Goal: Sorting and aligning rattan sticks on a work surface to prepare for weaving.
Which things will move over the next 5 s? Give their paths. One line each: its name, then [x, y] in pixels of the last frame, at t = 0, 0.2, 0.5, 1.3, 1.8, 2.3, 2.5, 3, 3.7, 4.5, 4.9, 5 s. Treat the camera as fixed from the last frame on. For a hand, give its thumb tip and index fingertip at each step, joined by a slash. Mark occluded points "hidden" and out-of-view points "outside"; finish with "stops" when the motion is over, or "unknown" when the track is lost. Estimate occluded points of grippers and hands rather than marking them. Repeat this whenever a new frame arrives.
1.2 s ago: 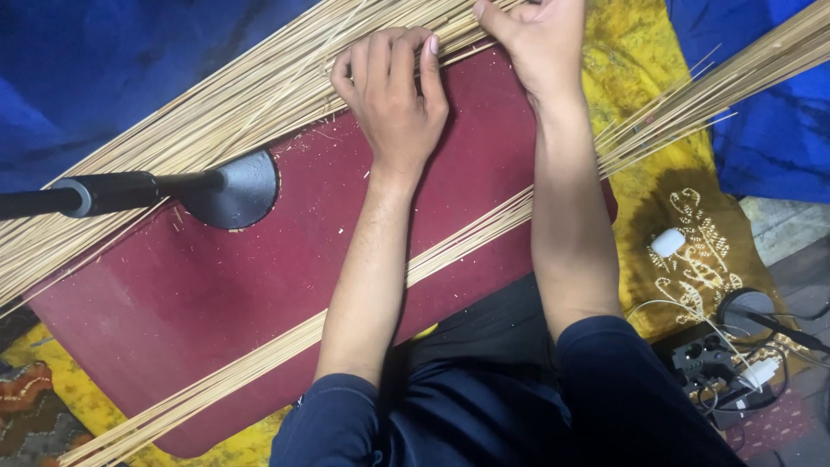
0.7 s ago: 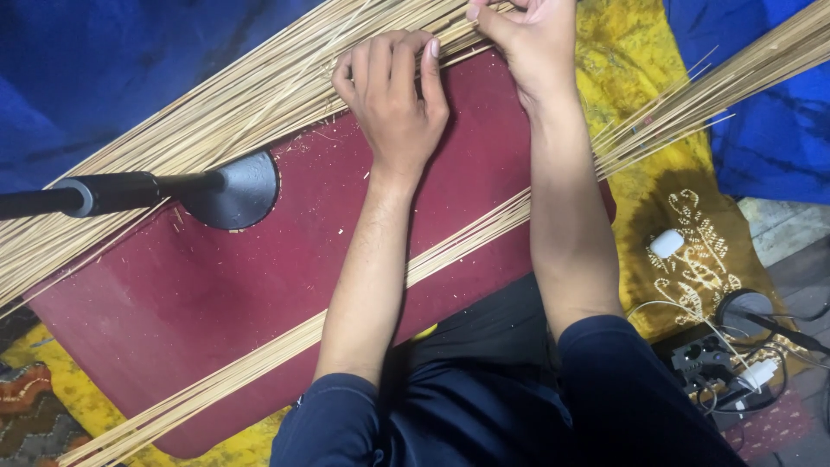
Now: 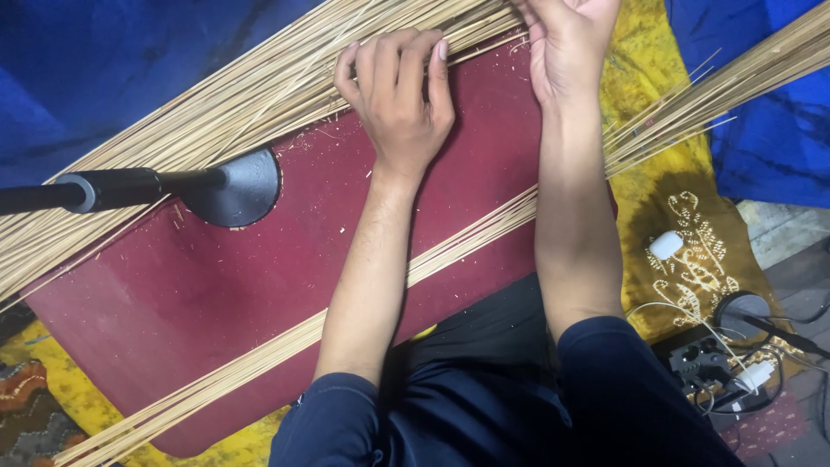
single long rattan stick: hidden hidden hidden hidden [256, 304] [484, 123] [469, 298] [517, 232] [462, 302] [436, 336] [445, 330] [446, 329]
left hand: [439, 41]/[439, 31] [435, 43]/[426, 19] [427, 44]/[430, 27] [449, 61]/[454, 55] [571, 98]/outside [482, 361]/[511, 321] [414, 396]/[429, 368] [346, 398]/[352, 388] [339, 399]/[339, 390] [347, 409]/[353, 405] [362, 392]/[365, 391] [362, 389]/[364, 389]

